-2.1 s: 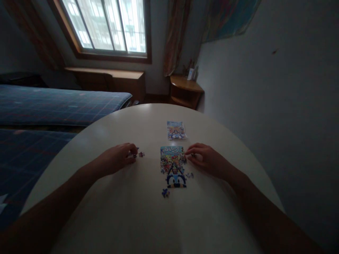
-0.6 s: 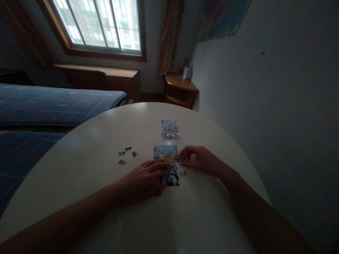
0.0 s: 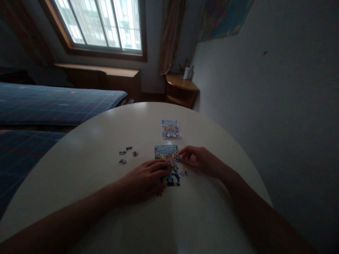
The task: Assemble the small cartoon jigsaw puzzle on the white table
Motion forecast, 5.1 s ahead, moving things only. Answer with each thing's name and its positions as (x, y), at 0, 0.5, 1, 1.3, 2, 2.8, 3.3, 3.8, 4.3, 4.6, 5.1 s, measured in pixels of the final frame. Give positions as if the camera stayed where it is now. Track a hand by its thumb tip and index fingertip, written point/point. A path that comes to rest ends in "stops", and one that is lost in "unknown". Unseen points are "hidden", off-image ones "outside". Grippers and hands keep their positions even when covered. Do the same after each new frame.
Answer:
small multicolored jigsaw piece: (180, 160) (178, 161) (178, 161) (178, 161) hidden hidden hidden (187, 152) hidden hidden hidden
reddish jigsaw piece: (135, 153) (135, 153) (135, 153) (135, 153) (135, 153) (135, 153) (143, 156) (162, 168) (181, 158) (181, 162) (181, 164)
left hand: (164, 185)/(173, 174) (163, 186)/(173, 174) (164, 186)/(173, 174) (163, 186)/(173, 174) (163, 185)/(173, 175) (135, 154)/(136, 154) (141, 157)/(141, 157) (162, 173)/(160, 169) (162, 190)/(173, 174) stops
right hand: (182, 160)/(178, 157) (180, 161)/(177, 162) (179, 163)/(181, 164) (179, 163)/(181, 163) (184, 152)/(183, 148) (188, 154)/(186, 153) (186, 151)/(185, 151) (166, 173)/(163, 170) (181, 159)/(180, 158) (182, 164)/(182, 164) (182, 165)/(181, 165)

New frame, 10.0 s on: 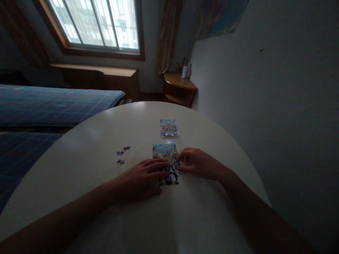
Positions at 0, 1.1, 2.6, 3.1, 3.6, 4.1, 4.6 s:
left hand: (159, 190)/(171, 175) (158, 189)/(171, 174) (164, 193)/(176, 179) (164, 194)/(176, 178) (164, 194)/(176, 178) (163, 190)/(174, 175) (132, 151)/(132, 144)
right hand: (178, 168)/(178, 164) (183, 177)/(184, 174) (182, 179)/(180, 171) (182, 178)/(180, 171) (181, 177)/(179, 168) (183, 163)/(182, 165) (187, 154)/(184, 151)

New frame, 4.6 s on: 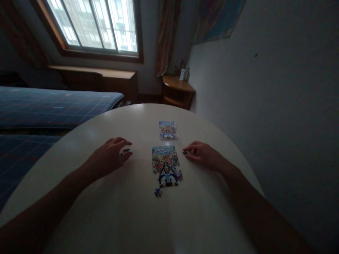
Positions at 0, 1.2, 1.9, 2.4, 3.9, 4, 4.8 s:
small multicolored jigsaw piece: (185, 152) (181, 156) (178, 164) (177, 164) hidden hidden hidden
dark blue and white jigsaw piece: hidden (132, 155) (133, 154) (133, 154) (133, 154) (133, 154) (139, 165)
left hand: (131, 153)/(131, 146) (133, 154)/(132, 156) (159, 192)/(170, 182) (160, 193)/(171, 183) (136, 152)/(136, 150) (132, 151)/(132, 149) (138, 162)/(139, 166)
right hand: (186, 156)/(183, 153) (183, 157)/(179, 156) (179, 165)/(178, 164) (178, 167)/(171, 157) (176, 165)/(173, 164) (175, 164)/(172, 164) (175, 162)/(171, 161)

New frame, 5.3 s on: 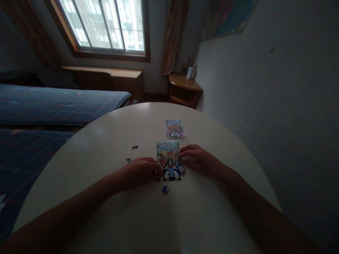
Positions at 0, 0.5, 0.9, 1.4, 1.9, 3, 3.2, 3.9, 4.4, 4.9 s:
dark corner jigsaw piece: (135, 147) (135, 147) (135, 147) (135, 147) (142, 150) (165, 165) (164, 164) (167, 168) (170, 169) (184, 176)
left hand: (161, 176)/(161, 179) (148, 177)/(153, 173) (150, 179)/(156, 175) (134, 148)/(133, 145) (142, 151)/(139, 150) (163, 166)/(165, 166) (165, 166)/(162, 165) (167, 171)/(165, 168) (166, 173)/(166, 168) (168, 191)/(176, 189)
right hand: (181, 162)/(178, 159) (176, 177)/(175, 174) (166, 196)/(163, 188) (163, 185)/(163, 181) (168, 171)/(166, 170) (169, 171)/(166, 162) (168, 175)/(163, 163) (165, 179)/(164, 169) (176, 176)/(169, 170) (185, 182)/(188, 177)

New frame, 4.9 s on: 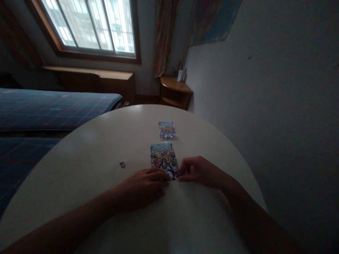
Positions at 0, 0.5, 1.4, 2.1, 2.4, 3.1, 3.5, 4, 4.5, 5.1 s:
blue and purple jigsaw piece: (122, 164) (122, 164) (122, 164) (122, 164) (122, 164) (135, 167) (152, 170) stops
left hand: (163, 192)/(171, 189) (162, 192)/(170, 190) (162, 191)/(170, 189) (139, 162)/(141, 161) (122, 164)/(121, 161) (134, 169)/(135, 171) (152, 171)/(151, 172) (154, 167)/(154, 169) (149, 170)/(149, 167) (152, 167)/(152, 153)
right hand: (179, 181)/(182, 176) (178, 181)/(180, 176) (178, 176)/(179, 176) (178, 164)/(177, 164) (179, 161)/(179, 161) (175, 163)/(175, 164) (166, 170)/(164, 169) (163, 175)/(158, 171) stops

